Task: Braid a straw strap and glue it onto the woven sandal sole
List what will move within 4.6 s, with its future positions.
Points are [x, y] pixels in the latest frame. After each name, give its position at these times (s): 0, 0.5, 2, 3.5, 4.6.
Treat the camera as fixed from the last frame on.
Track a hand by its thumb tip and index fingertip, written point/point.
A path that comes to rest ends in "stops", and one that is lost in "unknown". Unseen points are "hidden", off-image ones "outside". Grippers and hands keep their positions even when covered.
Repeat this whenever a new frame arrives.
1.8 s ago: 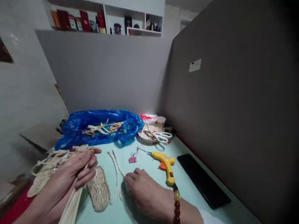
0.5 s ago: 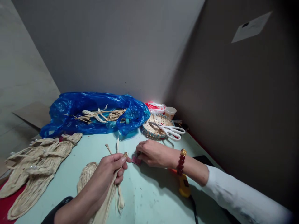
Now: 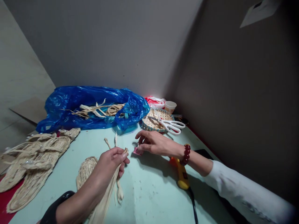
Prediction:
bundle of pale straw strips: [109, 190] [111, 187] [119, 187] [144, 198] [145, 213]
pink binder clip: [138, 151] [138, 145] [139, 146] [140, 156] [140, 156]
left hand: [132, 152]/[127, 158] [134, 151]/[132, 154] [140, 152]/[138, 153] [145, 183]/[137, 169] [142, 190]/[135, 176]
right hand: [139, 148]/[136, 145] [139, 149]/[138, 145] [140, 144]/[137, 141] [145, 194]/[147, 186] [137, 214]/[141, 188]

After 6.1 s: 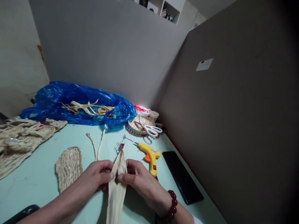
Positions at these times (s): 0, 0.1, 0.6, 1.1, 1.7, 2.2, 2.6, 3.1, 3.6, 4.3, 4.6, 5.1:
bundle of pale straw strips: [117, 189] [118, 189] [128, 164] [125, 169] [131, 175] [126, 177] [122, 175] [122, 180] [121, 184] [123, 167] [122, 166] [123, 171]
left hand: [120, 178]/[119, 173] [119, 175]/[117, 171] [111, 171]/[106, 176] [100, 177]/[102, 188] [124, 153]/[124, 159] [120, 151]/[121, 158] [122, 153]/[119, 161] [124, 155]/[116, 165] [125, 156]/[118, 165] [125, 159]/[122, 164] stops
right hand: [118, 180]/[118, 172] [119, 179]/[119, 171] [125, 167]/[130, 166] [123, 172]/[125, 174] [126, 173]/[121, 174] [120, 158]/[122, 164] [120, 161]/[125, 167] [121, 161]/[122, 166] [120, 163]/[125, 168] [129, 153]/[132, 160] [131, 156]/[133, 162] [124, 185]/[123, 186]

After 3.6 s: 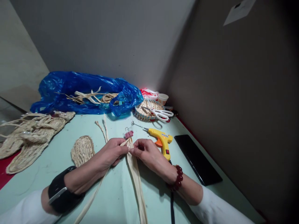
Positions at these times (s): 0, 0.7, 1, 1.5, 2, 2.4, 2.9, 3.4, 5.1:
bundle of pale straw strips: [134, 169] [133, 153] [133, 153] [134, 157] [120, 164] [123, 149] [120, 153] [122, 145] hidden
left hand: [135, 143]/[129, 152] [136, 145]/[133, 150] [134, 146]/[133, 150] [135, 145]/[132, 151] [131, 141]/[129, 151] [131, 143]/[132, 148] [132, 143]/[132, 145] [130, 143]/[129, 145] unknown
right hand: [130, 150]/[136, 154] [139, 140]/[143, 147] [141, 144]/[144, 149] [135, 174]/[135, 174] outside/[122, 215] [167, 129]/[165, 140] [123, 145]/[126, 147] [129, 141]/[132, 142] unknown

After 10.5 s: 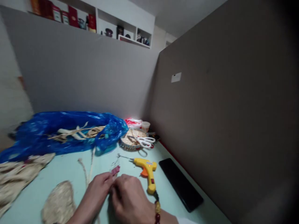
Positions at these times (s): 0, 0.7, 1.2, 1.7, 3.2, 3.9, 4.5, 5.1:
bundle of pale straw strips: [111, 179] hidden hidden [109, 191] [114, 192] [110, 199] [101, 219] [114, 186]

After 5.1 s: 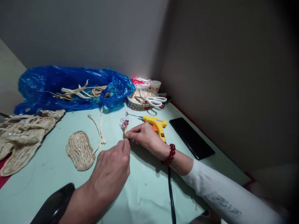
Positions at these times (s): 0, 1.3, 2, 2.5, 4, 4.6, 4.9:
bundle of pale straw strips: [126, 137] [122, 142] [126, 144] [124, 146] [130, 150] [120, 154] [121, 155]
left hand: [127, 152]/[131, 148] [129, 137]/[125, 142] [129, 138]/[125, 138] [123, 139]/[124, 145] [130, 135]/[131, 138] [128, 136]/[128, 144] [128, 137]/[129, 140]
right hand: [127, 136]/[127, 143] [123, 157]/[126, 158] [125, 135]/[130, 142] [129, 137]/[128, 142] [132, 141]/[135, 150] [123, 138]/[125, 141] [121, 139]/[125, 144]

